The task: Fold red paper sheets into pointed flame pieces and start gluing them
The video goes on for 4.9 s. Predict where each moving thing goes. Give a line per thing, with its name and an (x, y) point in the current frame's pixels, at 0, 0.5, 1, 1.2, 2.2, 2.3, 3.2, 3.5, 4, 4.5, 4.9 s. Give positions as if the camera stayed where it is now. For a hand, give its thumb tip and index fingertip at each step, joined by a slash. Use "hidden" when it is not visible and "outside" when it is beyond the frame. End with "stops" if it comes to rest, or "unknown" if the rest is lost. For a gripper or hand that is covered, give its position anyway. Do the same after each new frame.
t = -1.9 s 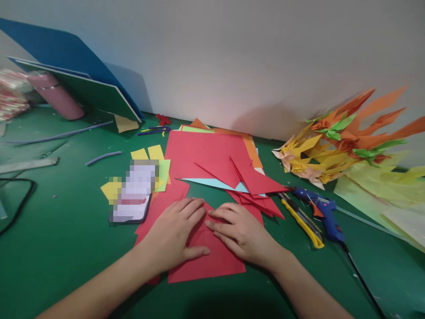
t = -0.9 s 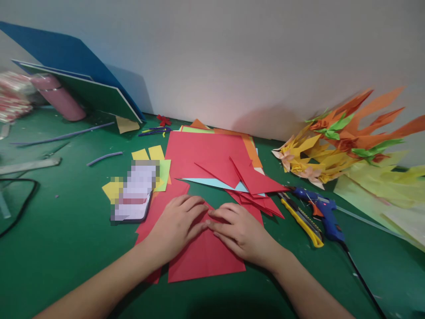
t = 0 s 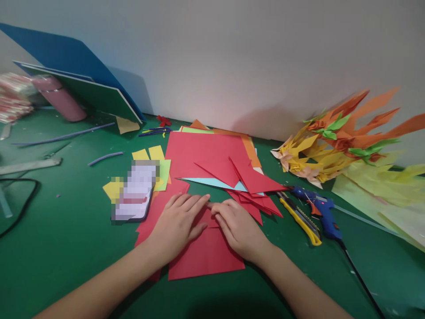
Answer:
left hand: (203, 219)/(210, 198) (205, 219)/(208, 205) (203, 219)/(205, 202) (203, 216)/(199, 198) (184, 208)/(193, 209) (185, 206)/(193, 210) (201, 219)/(207, 223) (201, 223)/(207, 225) (200, 224)/(206, 233) (202, 226)/(207, 230) (203, 229)/(206, 232)
right hand: (218, 214)/(210, 218) (227, 206)/(229, 223) (218, 213)/(212, 214) (218, 216)/(206, 207) (213, 222)/(200, 220) (213, 222)/(200, 220) (216, 218)/(204, 218) (217, 219)/(205, 219) (216, 221)/(204, 220) (216, 218)/(204, 220) (215, 220)/(199, 211)

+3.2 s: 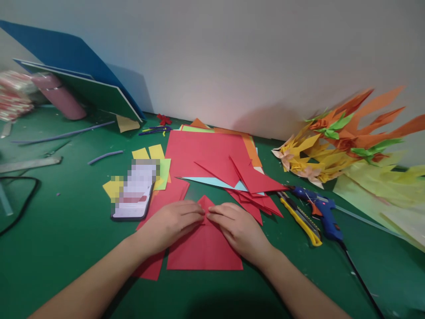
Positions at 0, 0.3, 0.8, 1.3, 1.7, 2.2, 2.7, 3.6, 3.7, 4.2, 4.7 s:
left hand: (201, 219)/(207, 223) (201, 222)/(206, 224) (199, 224)/(206, 233) (202, 225)/(206, 229) (203, 228)/(205, 231) (202, 229)/(207, 230) (200, 237)/(205, 227) (185, 229)/(179, 239) (186, 221)/(180, 234) (198, 222)/(199, 216) (187, 218)/(202, 209)
right hand: (216, 218)/(204, 217) (216, 218)/(204, 218) (215, 220)/(204, 220) (216, 218)/(203, 219) (215, 219)/(199, 211) (216, 220)/(204, 218) (218, 220)/(204, 222) (220, 221)/(206, 223) (220, 221)/(206, 223) (202, 231)/(205, 207) (218, 211)/(210, 210)

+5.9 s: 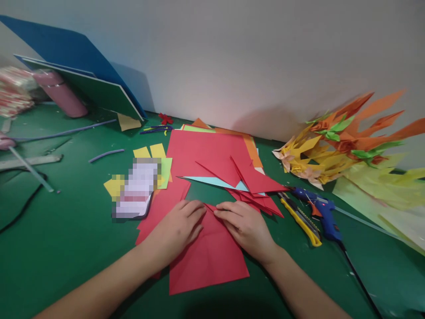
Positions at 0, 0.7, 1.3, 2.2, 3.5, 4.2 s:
left hand: (201, 219)/(210, 214) (202, 219)/(209, 213) (199, 222)/(209, 210) (192, 224)/(206, 209) (200, 224)/(213, 209) (201, 224)/(210, 212)

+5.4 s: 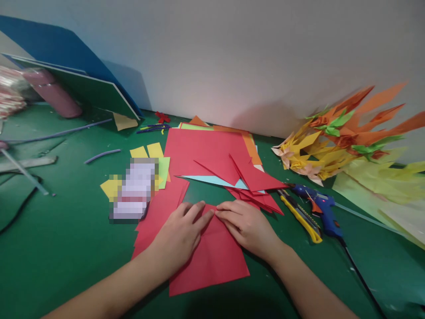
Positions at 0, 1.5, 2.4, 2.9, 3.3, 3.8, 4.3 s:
left hand: (198, 225)/(211, 211) (197, 225)/(214, 214) (197, 221)/(205, 210) (198, 223)/(201, 221) (195, 220)/(197, 201) (201, 227)/(201, 209) (186, 203)/(186, 198)
right hand: (222, 216)/(213, 215) (220, 209)/(219, 211) (218, 215)/(206, 215) (208, 228)/(205, 220) (213, 221)/(205, 220) (212, 221)/(200, 204) (217, 227)/(206, 209)

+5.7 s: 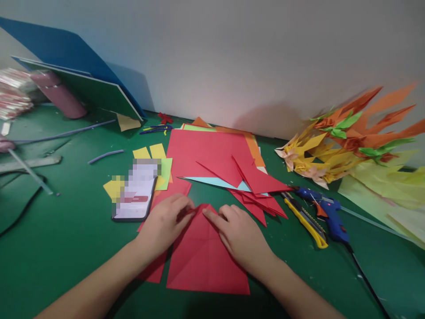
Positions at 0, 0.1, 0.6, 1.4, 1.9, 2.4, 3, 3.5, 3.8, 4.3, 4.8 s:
left hand: (191, 209)/(192, 214) (192, 209)/(194, 216) (193, 215)/(200, 220) (187, 214)/(197, 220) (187, 216)/(197, 222) (187, 218)/(196, 224) (189, 220)/(202, 221) (187, 218)/(196, 225) (187, 222)/(189, 232) (191, 215)/(188, 215) (197, 228)/(199, 227)

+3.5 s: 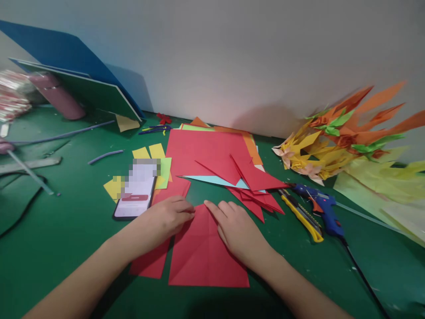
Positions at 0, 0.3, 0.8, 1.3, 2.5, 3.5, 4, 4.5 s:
creased red paper sheet: (208, 245) (208, 245) (208, 245) (208, 246) (208, 249) (221, 231) (216, 226) (199, 217)
left hand: (187, 216)/(195, 223) (187, 219)/(189, 229) (191, 213)/(188, 213) (197, 225)/(198, 224) (200, 234)/(198, 235) (188, 223)/(204, 227) (197, 222)/(199, 225) (202, 242)/(203, 244)
right hand: (220, 221)/(204, 202) (220, 221)/(205, 202) (221, 221)/(204, 202) (221, 219)/(205, 204) (217, 220)/(206, 212) (201, 246)/(195, 204) (206, 244)/(193, 212) (212, 230)/(200, 233)

